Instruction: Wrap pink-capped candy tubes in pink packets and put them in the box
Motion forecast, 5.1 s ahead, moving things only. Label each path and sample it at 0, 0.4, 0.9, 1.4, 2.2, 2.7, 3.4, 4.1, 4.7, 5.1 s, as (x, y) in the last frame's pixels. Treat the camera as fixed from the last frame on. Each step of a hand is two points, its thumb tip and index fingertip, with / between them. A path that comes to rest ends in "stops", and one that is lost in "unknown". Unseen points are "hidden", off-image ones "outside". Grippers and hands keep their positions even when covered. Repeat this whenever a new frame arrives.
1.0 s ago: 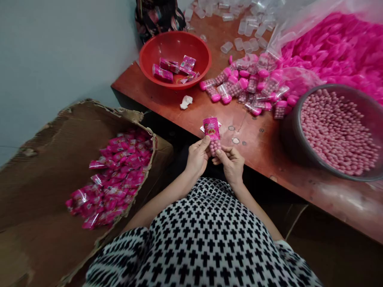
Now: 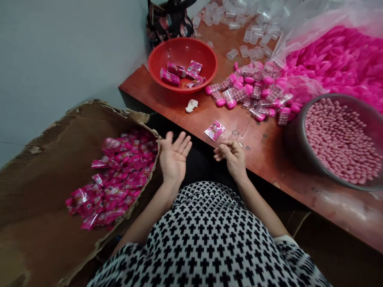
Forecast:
pink printed packet: (215, 130) (217, 128) (221, 136) (218, 139) (212, 133) (209, 135) (219, 129) (223, 129) (222, 140) (211, 126)
pink-capped candy tube: hidden hidden hidden hidden (252, 124) (221, 145) (224, 143) (222, 146) (217, 156) (218, 144)
left hand: (159, 136)/(176, 128) (215, 130)/(215, 127) (219, 136)/(218, 134) (219, 137)/(215, 141) (204, 130)/(203, 134) (206, 128)/(207, 132) (225, 133)/(223, 138) (227, 137)/(226, 143) (224, 148)/(223, 154) (216, 134)/(217, 141)
right hand: (221, 145)/(222, 145) (225, 142)/(225, 146) (223, 135)/(226, 127) (259, 108)/(267, 110) (248, 122)/(254, 125) (222, 148)/(225, 146) (225, 148)/(228, 146) (225, 147)/(225, 146) (232, 128)/(229, 133) (219, 151)/(219, 147)

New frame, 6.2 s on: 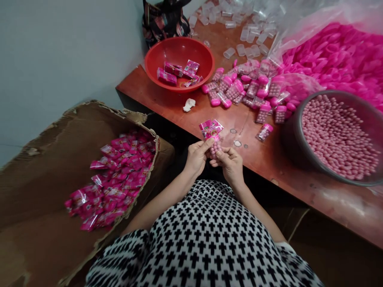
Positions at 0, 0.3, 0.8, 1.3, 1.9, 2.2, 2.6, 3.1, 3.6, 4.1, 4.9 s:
pink printed packet: (208, 130) (210, 130) (207, 134) (208, 133) (208, 133) (209, 136) (205, 137) (211, 139) (212, 144) (115, 145) hidden
pink-capped candy tube: (215, 145) (216, 145) (213, 148) (215, 147) (216, 146) (214, 151) (212, 151) (214, 149) (213, 149) (115, 145) hidden
left hand: (215, 138)/(214, 147) (218, 141)/(216, 148) (217, 142)/(218, 147) (216, 142)/(216, 147) (215, 144)/(216, 148) (214, 145)/(217, 149) (214, 142)/(214, 145) (214, 148)/(217, 154) (212, 147)/(214, 152) (120, 151)/(145, 144) (206, 124)/(204, 113)
right hand: (217, 151)/(218, 151) (218, 153)/(222, 149) (214, 157)/(219, 152) (215, 156)/(220, 152) (216, 155)/(219, 151) (216, 156)/(219, 154) (213, 159)/(216, 155) (216, 155)/(220, 154) (215, 155)/(220, 152) (197, 152)/(199, 150) (221, 151)/(221, 154)

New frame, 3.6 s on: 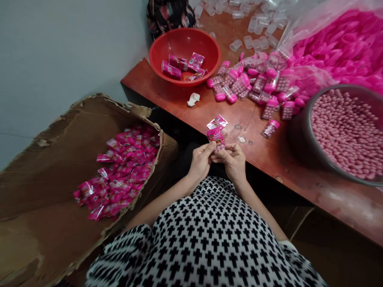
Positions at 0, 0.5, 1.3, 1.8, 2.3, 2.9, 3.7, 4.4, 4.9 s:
pink printed packet: (216, 139) (120, 136) hidden hidden hidden hidden hidden hidden hidden
pink-capped candy tube: (217, 143) (120, 136) hidden hidden hidden hidden hidden hidden hidden
pink-capped candy tube: (271, 128) (271, 128) (271, 128) (271, 128) (271, 128) (238, 140) (230, 142) stops
pink printed packet: hidden (217, 123) (217, 123) (223, 123) (224, 137) (212, 127) (215, 128) (220, 124) (226, 124)
left hand: (217, 142)/(219, 147) (125, 142)/(149, 137) (210, 118)/(208, 108) (219, 128)/(223, 125) (227, 138)/(224, 141) (214, 124)/(213, 128) (217, 125)/(216, 128) (227, 126)/(224, 130) (232, 132)/(228, 139)
right hand: (220, 150)/(224, 147) (201, 146)/(203, 145) (225, 146)/(225, 149) (230, 129)/(234, 125) (236, 129)/(238, 127) (240, 143)/(241, 143) (229, 145)/(233, 145) stops

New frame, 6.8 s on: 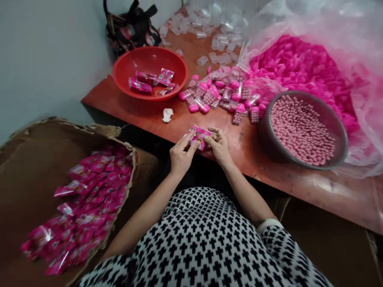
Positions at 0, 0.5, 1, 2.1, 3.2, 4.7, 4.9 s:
pink printed packet: (200, 138) (200, 149) (189, 139) (202, 136) hidden hidden hidden
pink-capped candy tube: (239, 114) (242, 112) (211, 146) (204, 154) hidden hidden hidden
pink printed packet: hidden hidden hidden hidden (197, 133) (188, 137) (190, 135)
pink-capped candy tube: hidden hidden hidden hidden hidden (229, 123) (208, 150)
left hand: (199, 141)/(198, 133) (202, 143)/(200, 146) (187, 134)/(187, 137) (208, 144)/(206, 151) (196, 138)/(195, 132) (185, 133)/(184, 139) (188, 132)/(187, 138)
right hand: (204, 136)/(209, 130) (230, 115)/(240, 114) (213, 145)/(212, 149) (205, 152)/(204, 154) (206, 146)/(208, 149) (225, 132)/(225, 132) (207, 154)/(208, 152)

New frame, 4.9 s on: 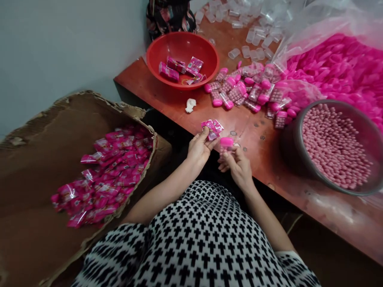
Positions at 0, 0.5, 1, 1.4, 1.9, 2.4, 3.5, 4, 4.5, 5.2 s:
pink printed packet: (210, 130) (219, 130) (223, 129) (218, 130) (146, 127) hidden hidden hidden hidden hidden
pink-capped candy tube: (226, 147) (224, 147) (224, 146) (221, 145) (146, 127) hidden hidden hidden hidden hidden
pink printed packet: hidden hidden hidden hidden (214, 130) (215, 129) (222, 135) (210, 130) (191, 136) (173, 132)
bunch of pink-capped candy tubes: (254, 86) (254, 86) (254, 86) (254, 86) (254, 86) (254, 86) (260, 85) (253, 101) stops
left hand: (209, 126)/(207, 132) (226, 133)/(221, 134) (229, 138)/(224, 143) (223, 139)/(221, 144) (161, 135)/(179, 131) (213, 129)/(213, 126) (219, 135)/(215, 138) (208, 127)/(205, 133) (191, 134)/(190, 141) (173, 130)/(174, 134)
right hand: (225, 152)/(226, 150) (223, 151)/(222, 151) (224, 150)/(221, 152) (225, 150)/(224, 145) (220, 143)/(220, 145) (226, 138)/(226, 143) (264, 68)/(276, 60) (241, 103)/(249, 91) (213, 116)/(211, 110) (200, 113)/(200, 115)

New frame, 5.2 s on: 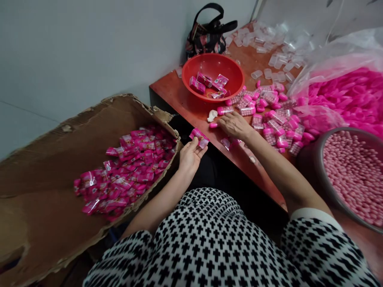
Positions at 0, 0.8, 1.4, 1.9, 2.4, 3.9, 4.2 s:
pink printed packet: (199, 139) (220, 139) (233, 137) (234, 141) (232, 141) (232, 140) (238, 146)
pink-capped candy tube: (216, 124) (225, 150) (230, 154) (231, 156) hidden (243, 155) (253, 159)
left hand: (197, 137)/(197, 140) (220, 138)/(217, 142) (237, 144)/(231, 148) (242, 145)/(237, 150) (237, 147)/(231, 152) (233, 137)/(233, 140) (242, 146)/(239, 151)
right hand: (222, 124)/(221, 126) (227, 157)/(224, 159) (234, 156)/(230, 158) (228, 154)/(235, 141) (230, 150)/(231, 143) (248, 160)/(247, 159) (257, 158)/(259, 162)

